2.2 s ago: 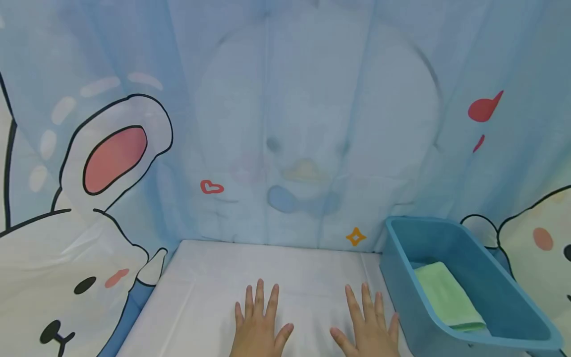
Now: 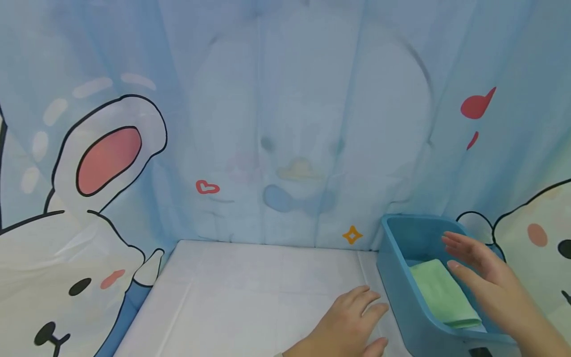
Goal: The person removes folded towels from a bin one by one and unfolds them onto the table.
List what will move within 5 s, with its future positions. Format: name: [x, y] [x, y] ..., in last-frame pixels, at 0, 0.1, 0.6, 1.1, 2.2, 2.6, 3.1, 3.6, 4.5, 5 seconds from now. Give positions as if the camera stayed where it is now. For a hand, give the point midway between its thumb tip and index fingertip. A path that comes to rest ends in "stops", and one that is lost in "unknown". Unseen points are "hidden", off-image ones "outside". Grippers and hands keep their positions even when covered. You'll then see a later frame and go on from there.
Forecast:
light green towel: [444, 294] [444, 294] [444, 294] [444, 294] [444, 294] [444, 294] [444, 294] [442, 292] [440, 286] [439, 283]
left hand: [399, 317] [403, 316] [426, 317] [451, 321] [446, 317] stops
right hand: [454, 243] [456, 241] [458, 224] [441, 218] [422, 227] [424, 245] [419, 250] [423, 257] stops

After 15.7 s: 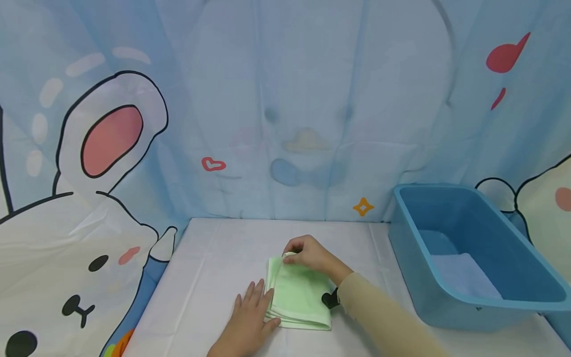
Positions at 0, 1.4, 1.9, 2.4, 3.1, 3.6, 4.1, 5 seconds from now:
light green towel: [300, 293] [304, 293] [311, 294] [318, 294] [324, 295] stops
left hand: [293, 300] [303, 312] stops
right hand: [299, 257] [337, 256] [358, 258] [369, 252] [359, 266] [350, 275] [360, 292] [372, 296]

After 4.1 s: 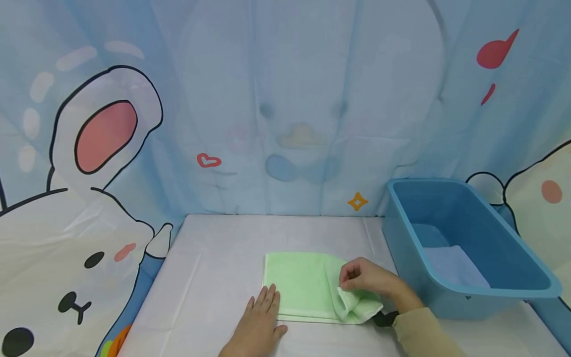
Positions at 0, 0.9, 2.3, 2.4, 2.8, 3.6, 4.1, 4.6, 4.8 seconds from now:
light green towel: [320, 289] [320, 288] [318, 288] [319, 288] [319, 288] [318, 294] [316, 295] [310, 299] [307, 300]
left hand: [299, 306] [299, 307] [311, 313] [310, 310] [304, 303] [291, 285] [288, 275] [285, 267] [285, 265]
right hand: [355, 285] [366, 288] [354, 260] [354, 260] [356, 262] [361, 273] [360, 283] [355, 297] [352, 303]

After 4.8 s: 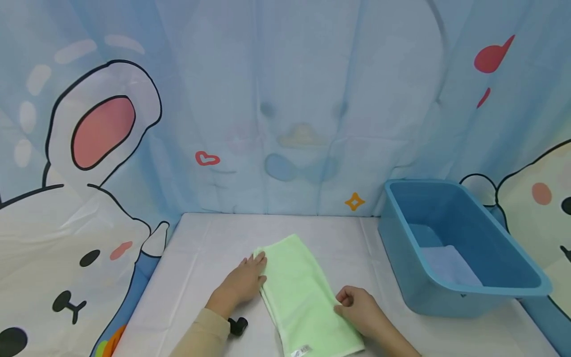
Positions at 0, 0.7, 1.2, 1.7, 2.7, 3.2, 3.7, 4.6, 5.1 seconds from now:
light green towel: [305, 298] [292, 301] [291, 301] [289, 303] [291, 304] [292, 303] [294, 302] [297, 300] [301, 301]
left hand: [283, 264] [285, 257] [284, 254] [269, 268] [270, 295] [278, 298] [292, 307] [299, 313] [295, 311]
right hand: [349, 302] [337, 318] [339, 315] [302, 286] [278, 292] [291, 279] [297, 270] [333, 264] [351, 267]

